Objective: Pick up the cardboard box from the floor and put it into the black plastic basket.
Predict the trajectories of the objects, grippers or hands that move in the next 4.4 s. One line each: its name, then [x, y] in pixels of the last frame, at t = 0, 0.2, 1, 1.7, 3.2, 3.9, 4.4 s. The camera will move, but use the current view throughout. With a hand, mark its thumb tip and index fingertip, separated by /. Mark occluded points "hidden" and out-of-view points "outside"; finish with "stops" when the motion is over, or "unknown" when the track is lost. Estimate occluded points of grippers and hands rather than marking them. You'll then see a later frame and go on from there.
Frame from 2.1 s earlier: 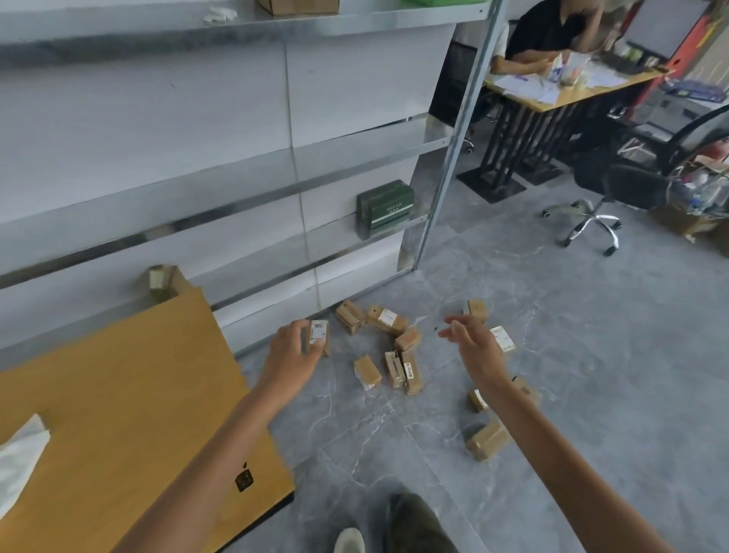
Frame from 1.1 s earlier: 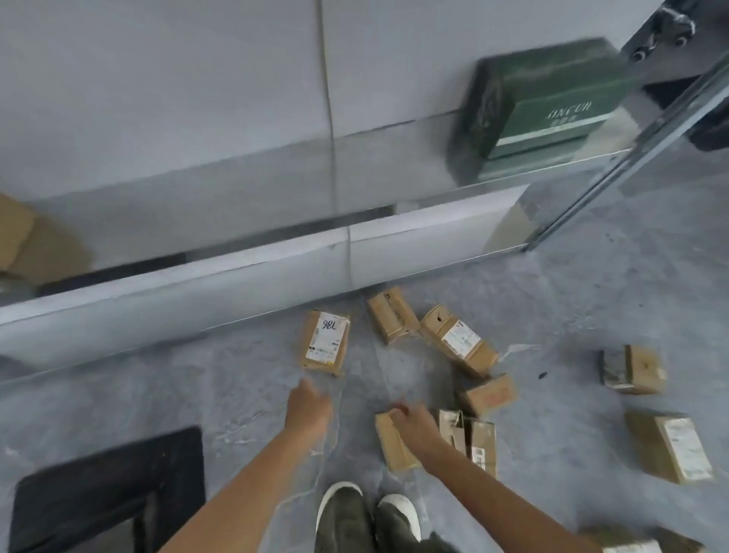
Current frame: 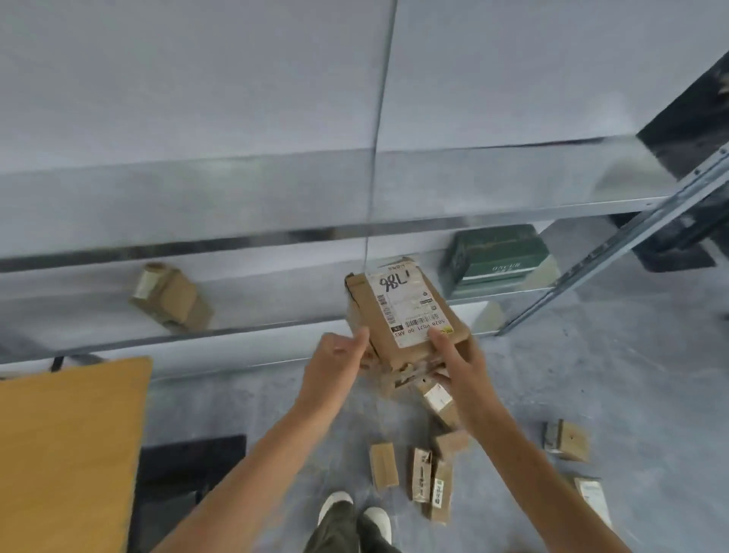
cardboard box with label marked 786: [404, 314] [412, 251] hidden hidden hidden hidden hidden
left hand: [372, 326]/[362, 347] [319, 207]/[290, 199] unknown
right hand: [425, 334]/[426, 326] [483, 255]/[479, 238] unknown

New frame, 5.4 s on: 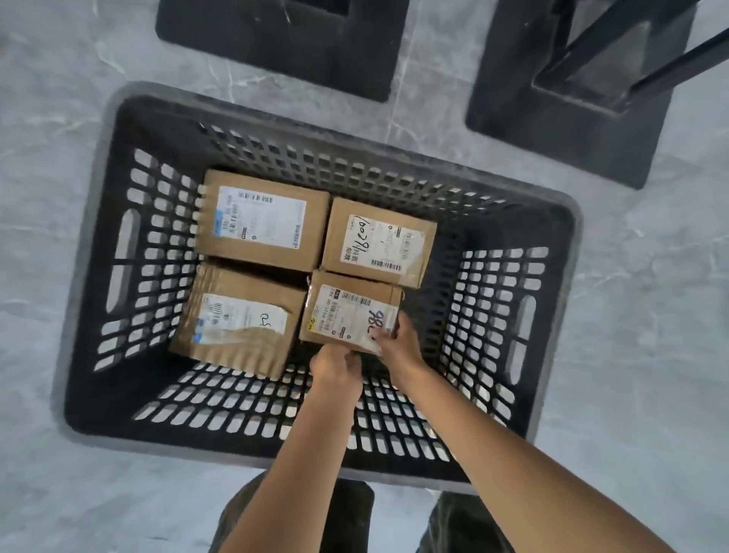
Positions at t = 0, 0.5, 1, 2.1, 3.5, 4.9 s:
right hand: [371, 331]/[376, 314] [419, 325]/[417, 302] [427, 352]/[414, 343] unknown

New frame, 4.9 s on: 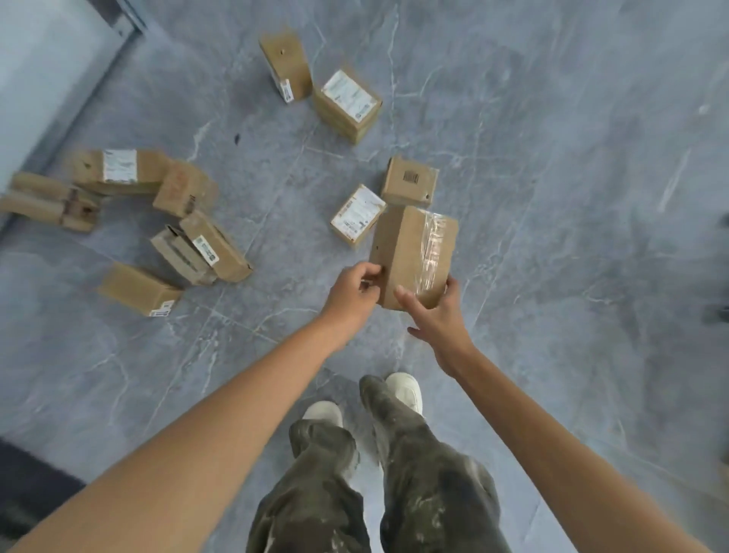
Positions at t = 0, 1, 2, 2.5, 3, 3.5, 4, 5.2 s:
plain cardboard box with small hole: [413, 258] hidden hidden hidden hidden hidden hidden outside

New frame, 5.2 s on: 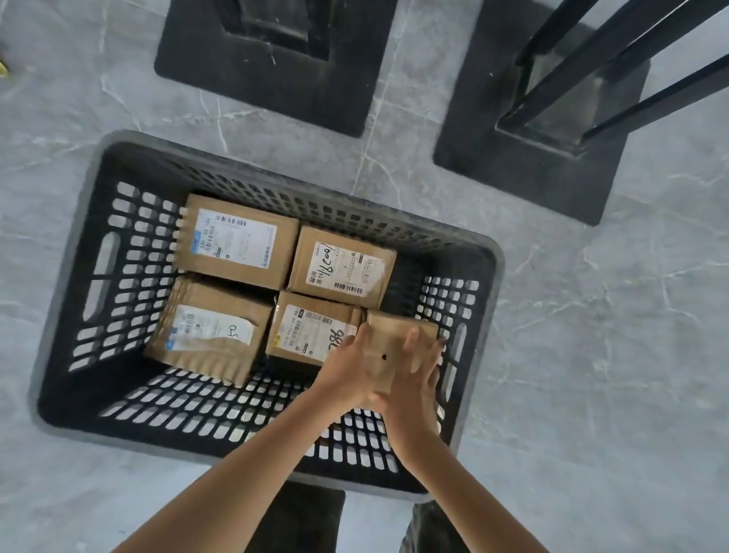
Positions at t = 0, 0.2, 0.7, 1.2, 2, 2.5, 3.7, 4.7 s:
plain cardboard box with small hole: [396, 356] [398, 355] [386, 352] [386, 365] [377, 377] hidden hidden hidden
left hand: [384, 373]/[367, 318] [376, 367]/[376, 323] [326, 371]/[360, 324] [350, 382]/[353, 384] [314, 412]/[316, 398] unknown
right hand: [366, 389]/[422, 328] [363, 401]/[418, 337] [392, 383]/[386, 318] [394, 365]/[386, 317] [396, 392]/[393, 343] unknown

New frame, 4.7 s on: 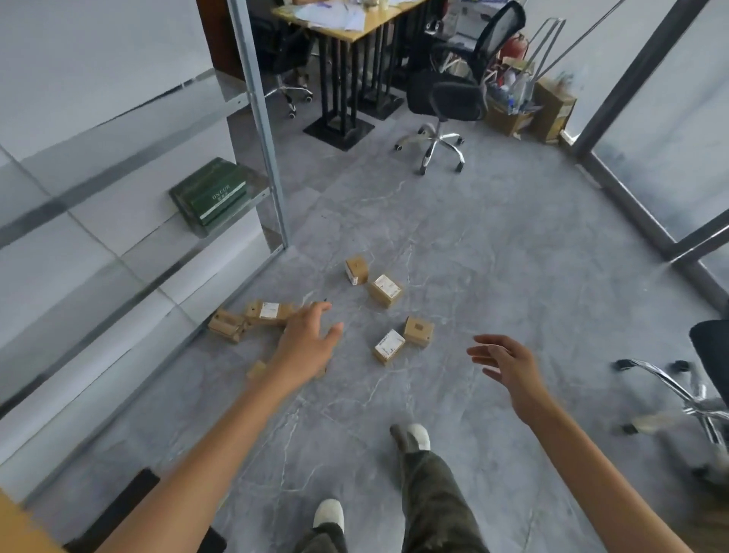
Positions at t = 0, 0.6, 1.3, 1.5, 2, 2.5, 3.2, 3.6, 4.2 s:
cardboard box with barcode and black handwritten characters: [418, 332] [418, 332] [421, 328] [430, 311] [460, 170] [455, 165] outside outside hidden
left hand: [339, 321]/[331, 305] [417, 273]/[415, 278] [410, 330]/[408, 325] [417, 308]/[417, 308] [453, 153]/[435, 164] [433, 178]/[416, 179] outside unknown
right hand: [492, 350]/[474, 341] [490, 292]/[480, 290] [426, 330]/[429, 335] [442, 303]/[442, 315] [479, 159]/[483, 171] [489, 152]/[496, 150] outside/[280, 455] outside unknown

